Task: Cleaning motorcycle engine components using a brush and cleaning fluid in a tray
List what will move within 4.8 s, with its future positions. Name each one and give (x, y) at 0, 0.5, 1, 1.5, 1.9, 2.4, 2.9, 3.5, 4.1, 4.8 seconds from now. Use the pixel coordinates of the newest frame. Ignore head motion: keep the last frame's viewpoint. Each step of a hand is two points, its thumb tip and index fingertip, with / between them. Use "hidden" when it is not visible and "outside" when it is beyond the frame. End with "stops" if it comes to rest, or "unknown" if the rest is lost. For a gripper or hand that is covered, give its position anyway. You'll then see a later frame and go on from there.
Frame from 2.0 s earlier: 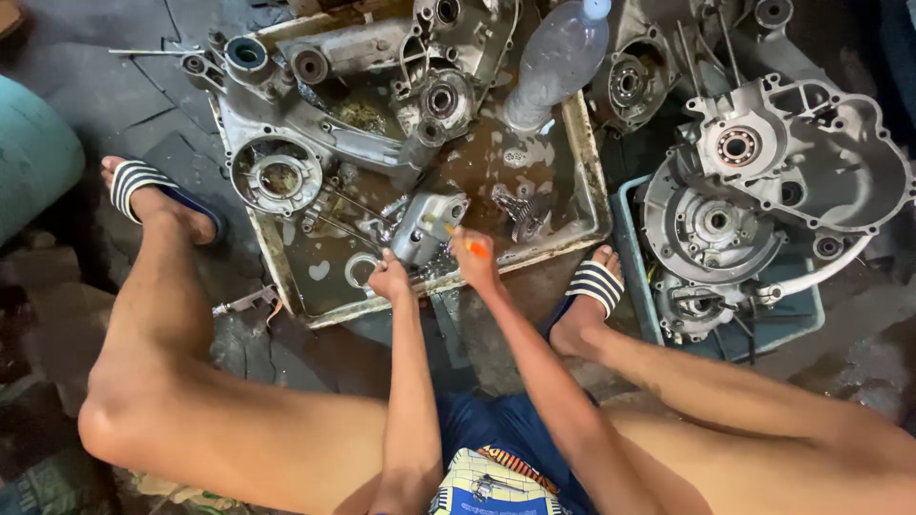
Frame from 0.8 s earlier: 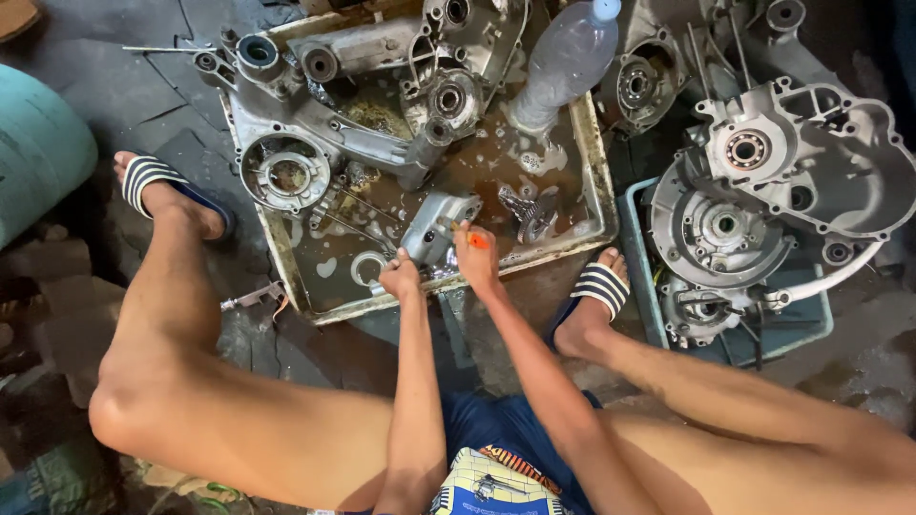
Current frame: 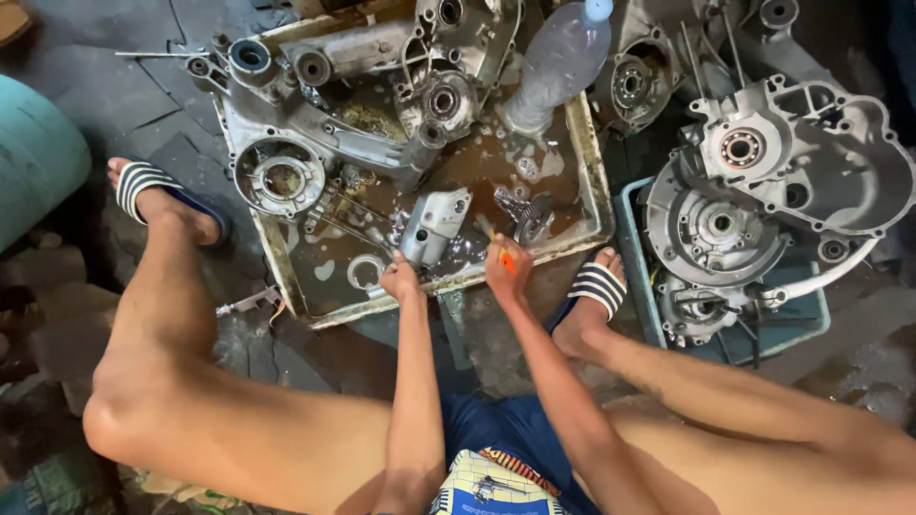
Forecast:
orange-handled brush: (499, 248) (472, 232) (482, 215) (483, 250) (448, 268) (455, 274) (465, 267) (493, 260) (496, 261) (508, 264)
left hand: (397, 253)/(404, 268) (396, 252)/(399, 267) (402, 253)/(404, 266) (414, 265)/(413, 271) (408, 266)/(413, 272) (412, 265)/(415, 267) (412, 264)/(415, 270) (409, 258)/(413, 272) (413, 263)/(422, 273) (450, 275)/(416, 247)
right hand: (501, 235)/(490, 252) (462, 218)/(458, 236) (478, 205)/(471, 227) (484, 242)/(471, 248) (434, 266)/(441, 268) (448, 268)/(455, 275) (458, 263)/(466, 275) (480, 252)/(490, 274) (494, 248)/(485, 262) (508, 252)/(500, 273)

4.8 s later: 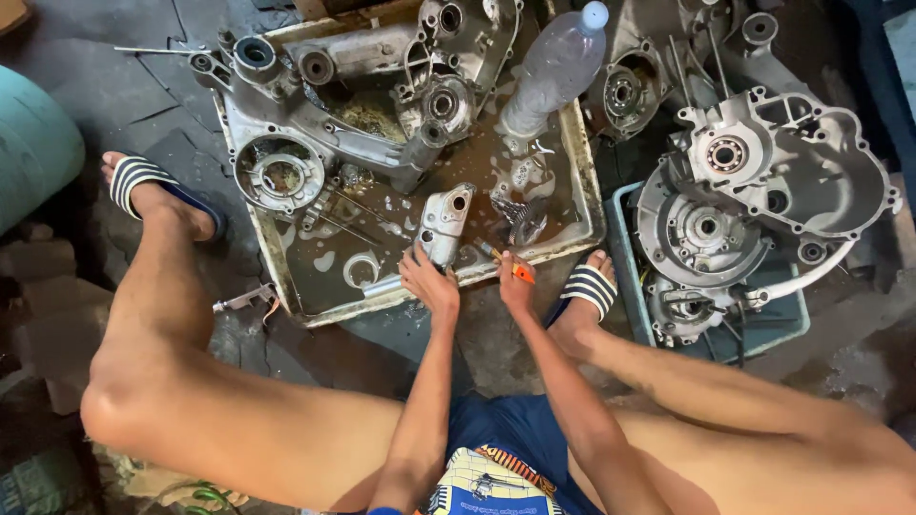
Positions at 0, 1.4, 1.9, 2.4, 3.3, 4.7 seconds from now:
orange-handled brush: (508, 263) (473, 268) (473, 273) (477, 249) (495, 252) (493, 265)
right hand: (508, 252)/(499, 272) (465, 263)/(471, 269) (465, 272)/(474, 273) (466, 252)/(470, 255) (492, 239)/(493, 258) (491, 252)/(479, 276)

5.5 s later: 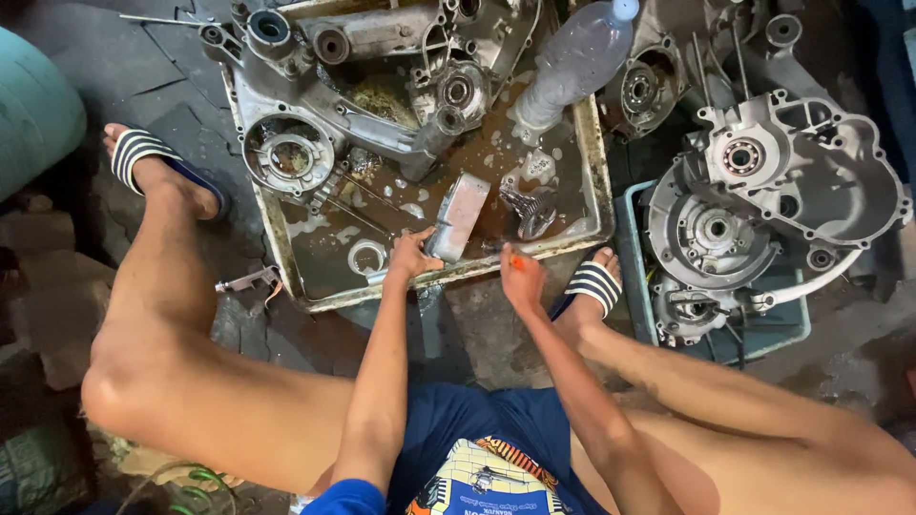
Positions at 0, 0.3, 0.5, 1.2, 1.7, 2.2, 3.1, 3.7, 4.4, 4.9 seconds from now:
silver metal engine cover: (458, 217) (461, 219) (461, 220) (470, 217) (466, 218) (450, 221) (437, 229) stops
orange-handled brush: (511, 257) (516, 254) (500, 242) (478, 238) (510, 236) (500, 257) (454, 212) (469, 197) stops
left hand: (445, 267)/(434, 229) (448, 269)/(436, 228) (448, 271)/(437, 230) (458, 271)/(448, 236) (455, 269)/(445, 237) (434, 238)/(441, 240) (409, 247)/(424, 239) (409, 245)/(425, 238) (412, 248)/(426, 240) (417, 247)/(426, 247)
right hand: (506, 246)/(507, 276) (510, 242)/(493, 253) (495, 230)/(488, 253) (461, 229)/(474, 244) (510, 226)/(497, 242) (490, 242)/(481, 257) (445, 203)/(465, 225) (453, 186)/(451, 210) (451, 199)/(461, 220) (457, 205)/(468, 225)

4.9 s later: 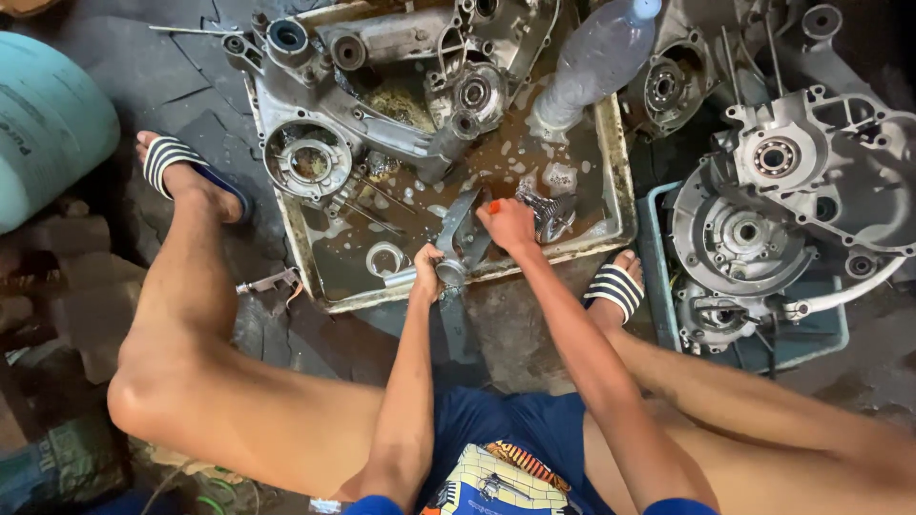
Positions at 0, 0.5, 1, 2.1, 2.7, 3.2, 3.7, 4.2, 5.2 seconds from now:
silver metal engine cover: (461, 233) (466, 231) (467, 222) (483, 203) (496, 215) (488, 206) (486, 215) (486, 210) (510, 216)
orange-handled brush: (491, 209) (515, 226) (519, 250) (522, 261) (525, 260) stops
left hand: (438, 251)/(448, 251) (444, 242)/(451, 246) (487, 273)/(454, 243) (484, 264)/(465, 241) (494, 274)/(474, 245) (492, 265)/(469, 237) (492, 271)/(469, 237) (488, 258)/(469, 232) (454, 252)/(469, 242)
right hand: (478, 210)/(489, 229) (502, 217)/(500, 237) (517, 236)/(506, 246) (514, 243)/(508, 262) (516, 245)/(514, 262) (519, 237)/(516, 265) (517, 241)/(508, 253) (517, 243)/(515, 262) (516, 250)/(519, 264)

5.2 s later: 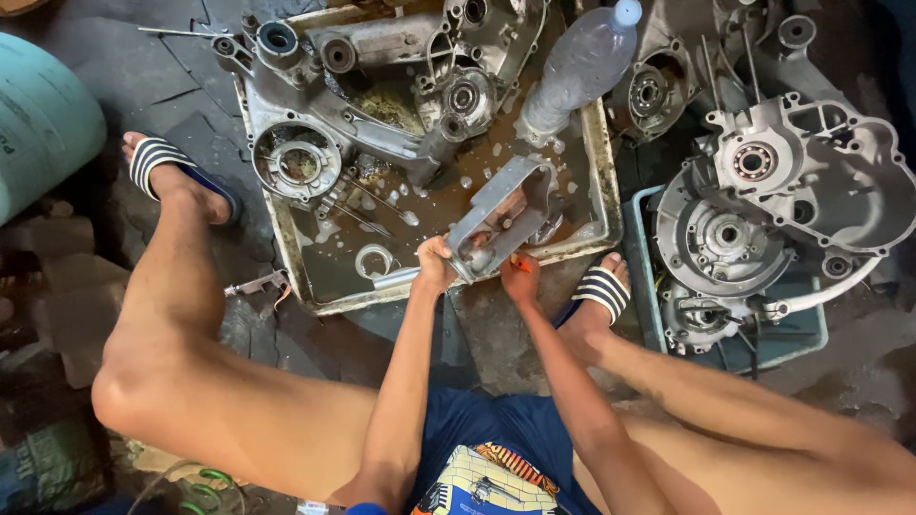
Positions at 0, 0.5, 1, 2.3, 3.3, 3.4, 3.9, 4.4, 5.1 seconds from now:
silver metal engine cover: (499, 217) (485, 215) (475, 214) stops
orange-handled brush: (520, 262) (519, 261) (515, 260) (526, 228) (498, 231) (506, 225) (507, 219) (520, 217) (513, 219)
left hand: (445, 253)/(459, 243) (429, 250)/(462, 227) (423, 247)/(467, 224) (428, 249)/(443, 233) (430, 249)/(454, 233) (431, 249)/(455, 233) (432, 250)/(444, 243) (444, 256)/(457, 241) (437, 257)/(450, 245)
right hand: (506, 252)/(509, 265) (505, 248)/(506, 262) (503, 242)/(497, 258) (534, 219)/(510, 221) (480, 217)/(490, 234) (493, 207)/(495, 224) (491, 214)/(498, 239) (510, 203)/(516, 234) (503, 210)/(507, 239)

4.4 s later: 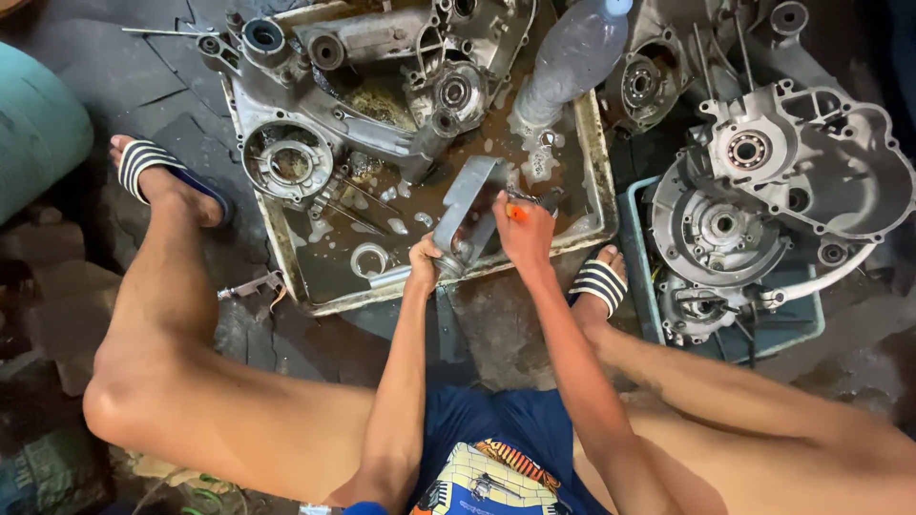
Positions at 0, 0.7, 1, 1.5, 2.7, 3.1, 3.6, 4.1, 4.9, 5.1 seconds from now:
silver metal engine cover: (468, 215) (465, 213) (456, 210) (445, 221) (441, 233) (438, 234) (440, 232) (447, 225) stops
orange-handled brush: (512, 212) (505, 213) (501, 217) (508, 231) (494, 247) (503, 244) (477, 233) (462, 222) (470, 219) (474, 229)
left hand: (437, 253)/(450, 237) (431, 253)/(443, 242) (427, 247)/(436, 234) (418, 253)/(428, 241) (443, 240)/(429, 245) (426, 244)/(418, 247) (425, 245)/(418, 245) (428, 242)/(421, 235) stops
right hand: (502, 198)/(509, 229) (495, 205)/(500, 234) (479, 211)/(482, 234) (502, 211)/(493, 232) (479, 230)/(467, 237) (499, 226)/(493, 237) (471, 227)/(467, 237) (449, 215)/(461, 222) (459, 217)/(474, 233) (462, 224)/(475, 238)

